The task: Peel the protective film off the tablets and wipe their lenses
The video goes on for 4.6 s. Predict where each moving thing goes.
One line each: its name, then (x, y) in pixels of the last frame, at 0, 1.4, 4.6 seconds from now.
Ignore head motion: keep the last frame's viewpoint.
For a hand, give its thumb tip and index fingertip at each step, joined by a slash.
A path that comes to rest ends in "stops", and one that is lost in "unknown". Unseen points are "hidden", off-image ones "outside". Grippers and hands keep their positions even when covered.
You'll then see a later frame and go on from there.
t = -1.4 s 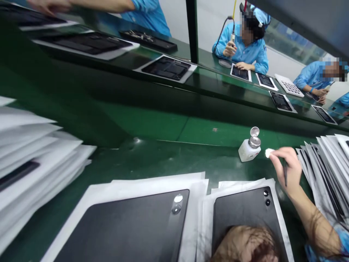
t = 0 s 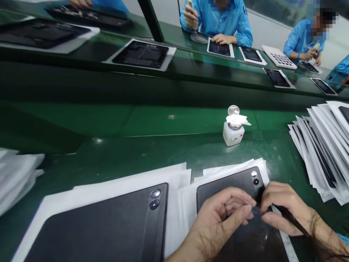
black tweezers: (289, 217) (293, 207) (293, 198)
clear plastic film sheet: (258, 226) (261, 232) (256, 221)
left hand: (256, 208)/(252, 207) (253, 214)/(249, 210) (248, 210)/(248, 212)
right hand: (261, 215)/(263, 219) (269, 219)/(279, 220) (274, 217)/(281, 212)

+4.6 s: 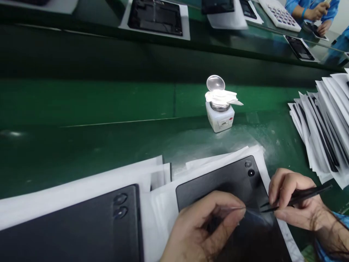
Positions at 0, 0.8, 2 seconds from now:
black tweezers: (297, 197) (300, 208) (305, 212)
clear plastic film sheet: (252, 226) (252, 230) (254, 236)
right hand: (274, 220)/(283, 217) (271, 227)/(286, 227) (278, 218)/(282, 211)

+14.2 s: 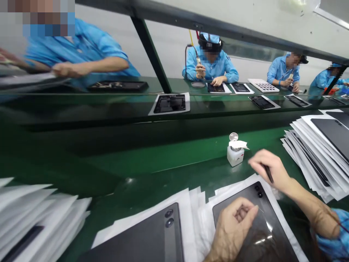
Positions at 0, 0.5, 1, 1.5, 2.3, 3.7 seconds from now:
black tweezers: (268, 172) (284, 212) (285, 206) (285, 192) (283, 195) (274, 177)
clear plastic film sheet: (262, 227) (264, 226) (267, 222) (263, 228) (263, 228) hidden
left hand: (255, 208)/(253, 217) (252, 207)/(250, 206) (257, 208)/(258, 211) (258, 206)/(256, 217) stops
right hand: (252, 164)/(250, 171) (267, 213)/(273, 222) (274, 205)/(265, 208) (273, 203)/(278, 201) (270, 206)/(278, 204) (264, 180)/(271, 182)

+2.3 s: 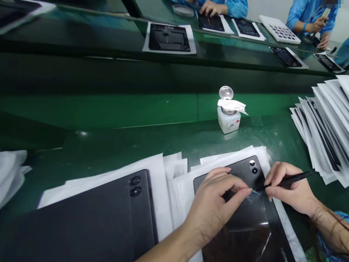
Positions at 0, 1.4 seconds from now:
black tweezers: (285, 182) (275, 156)
right hand: (265, 192)/(276, 190) (261, 156)/(269, 160)

